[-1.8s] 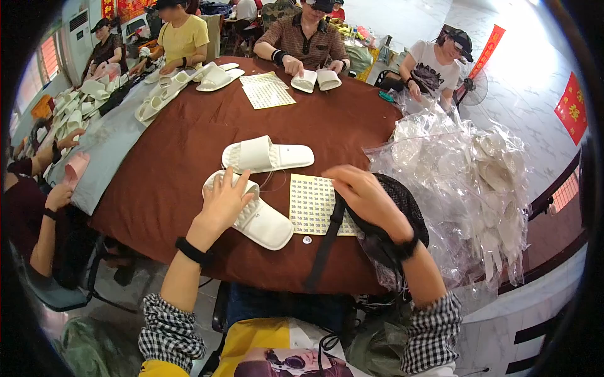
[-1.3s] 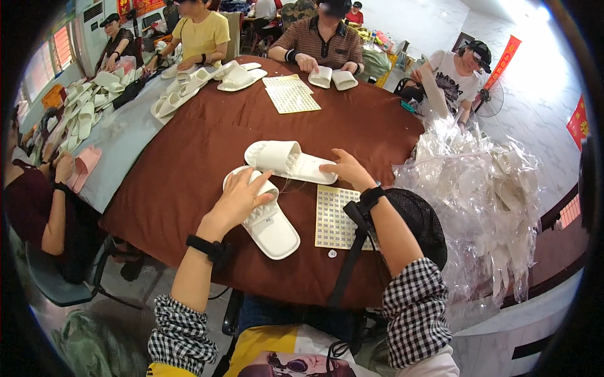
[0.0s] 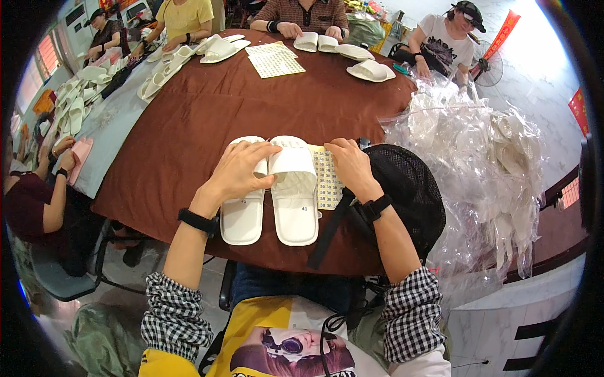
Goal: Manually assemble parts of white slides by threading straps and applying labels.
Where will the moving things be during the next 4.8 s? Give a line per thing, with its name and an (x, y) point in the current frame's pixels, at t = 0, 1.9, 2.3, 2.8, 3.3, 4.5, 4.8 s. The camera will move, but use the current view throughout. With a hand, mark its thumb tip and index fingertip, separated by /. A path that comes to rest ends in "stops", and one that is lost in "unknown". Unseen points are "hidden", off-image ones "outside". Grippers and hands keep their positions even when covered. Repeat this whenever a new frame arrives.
left hand: (268, 179)/(277, 149) (324, 150)/(325, 144) (322, 147)/(322, 142) (322, 148)/(322, 142) (324, 148)/(324, 142) (289, 226)/(289, 211) (294, 226)/(294, 205)
right hand: (333, 155)/(328, 148) (334, 153)/(335, 148) (334, 150)/(334, 145) (335, 149)/(335, 148) (335, 147)/(337, 145) (303, 195)/(306, 195) (305, 196)/(309, 194)

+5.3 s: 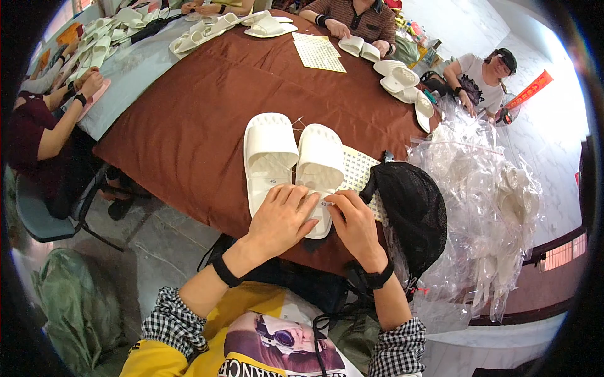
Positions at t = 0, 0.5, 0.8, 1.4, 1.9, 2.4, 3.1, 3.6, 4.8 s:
white slide sandal: (270, 164) (270, 164) (270, 164) (270, 164) (270, 164) (270, 164) (270, 164) (268, 157) (211, 120)
white slide sandal: (318, 177) (318, 177) (319, 176) (318, 174) (317, 175) (317, 176) (320, 173) (320, 171) (262, 120)
left hand: (313, 221)/(318, 195) (314, 221)/(318, 195) (314, 222)/(320, 196) (311, 221)/(312, 202) (310, 221)/(316, 199) (309, 220)/(318, 200) (315, 225)/(321, 198) (317, 236)/(316, 197) (233, 201)/(232, 194)
right hand: (331, 207)/(330, 201) (328, 199)/(333, 198) (336, 205)/(340, 201) (328, 192)/(332, 190) (324, 192)/(328, 189) (325, 190)/(329, 187) (325, 189)/(329, 186) (342, 141)/(342, 142) (394, 116)/(397, 113)

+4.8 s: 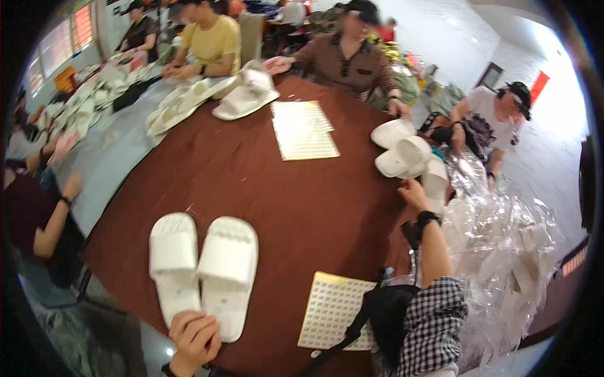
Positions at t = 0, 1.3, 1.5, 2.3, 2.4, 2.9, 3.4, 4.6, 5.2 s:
white slide sandal: (176, 269) (77, 233) (77, 233) hidden hidden hidden hidden hidden hidden
white slide sandal: (226, 276) (85, 239) (85, 239) hidden hidden hidden hidden hidden hidden
white slide sandal: hidden (247, 281) (248, 268) (248, 302) (264, 305) (280, 309) (283, 303) (281, 287) (281, 287)
white slide sandal: hidden (273, 331) (273, 327) (210, 313) (222, 320) (235, 318) (230, 317) (233, 318) (231, 299)
left hand: (216, 332)/(215, 326) (231, 335)/(221, 308) (280, 356)/(272, 331) (207, 328)/(200, 302) (206, 327)/(206, 296) (237, 304)/(272, 290) (235, 303)/(269, 291) (238, 302)/(270, 292) (252, 292)/(273, 270)
right hand: (399, 188)/(402, 182) (318, 300)/(311, 286) (314, 274)/(308, 257) (277, 345)/(275, 315) (289, 346)/(287, 319) (281, 358)/(274, 347) (249, 350)/(246, 345) (324, 334)/(329, 332) (327, 331)/(330, 328)

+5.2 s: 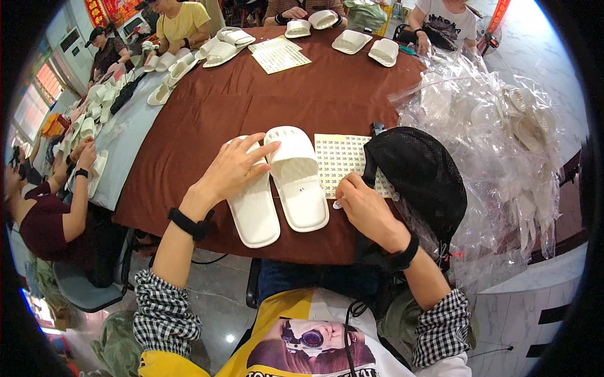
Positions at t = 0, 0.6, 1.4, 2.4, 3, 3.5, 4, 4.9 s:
white slide sandal: (250, 192) (245, 178) (245, 178) (245, 178) (245, 178) (245, 178) (245, 178) (243, 189)
left hand: (264, 171)/(276, 143) (333, 154)/(336, 142) (345, 135)/(347, 137) (346, 140)/(347, 140) (348, 137)/(347, 141) (349, 136)/(346, 137) (282, 126)/(289, 114) (248, 165)/(253, 143)
right hand: (342, 194)/(344, 191) (353, 141)/(351, 134) (358, 132)/(357, 129) (357, 136)/(356, 133) (359, 135)/(359, 135) (357, 134)/(359, 132) (326, 169)/(327, 164) (260, 189)/(262, 189)

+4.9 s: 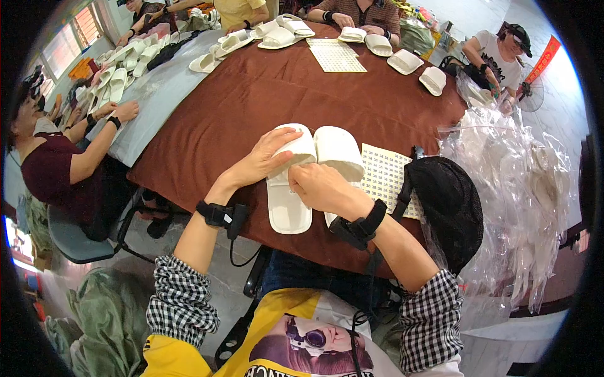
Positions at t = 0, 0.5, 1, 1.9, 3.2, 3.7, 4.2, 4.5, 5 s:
white slide sandal: (339, 166) (339, 166) (339, 166) (339, 166) (343, 181) (345, 177) (330, 170) (328, 170) (314, 167)
white slide sandal: (289, 179) (287, 180) (289, 180) hidden (294, 182) (304, 171) (289, 167) (284, 167) (264, 163)
right hand: (296, 182)/(298, 183) (355, 185)/(356, 184) (348, 186)/(352, 186) (354, 194)/(351, 188) (353, 221)/(347, 197) (341, 221)/(341, 195) (310, 222)/(313, 195) (317, 222)/(311, 198) (336, 214)/(331, 203)

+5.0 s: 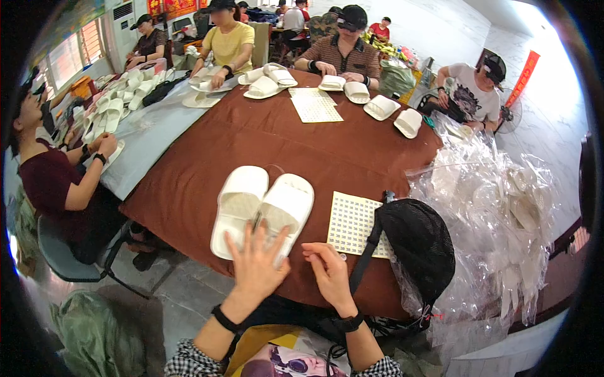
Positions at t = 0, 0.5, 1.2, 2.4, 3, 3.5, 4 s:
white slide sandal: (282, 215) (216, 173) (157, 155) (167, 135) (167, 135) (167, 135) hidden
white slide sandal: (238, 211) (181, 162) (140, 154) (149, 130) (149, 130) (149, 130) hidden
white slide sandal: hidden hidden hidden (362, 123) (351, 124) (283, 141) (301, 187)
left hand: (281, 260)/(279, 229) (204, 207)/(206, 186) (167, 174)/(165, 162) (308, 212)/(309, 189) (309, 212)/(313, 191) (304, 207)/(307, 186) (299, 212)/(303, 188)
right hand: (309, 255)/(304, 246) (306, 261)/(301, 254) (296, 263)/(291, 254) (378, 143)/(375, 140) (365, 131)/(361, 132) (341, 134)/(331, 137) (402, 137)/(402, 136)

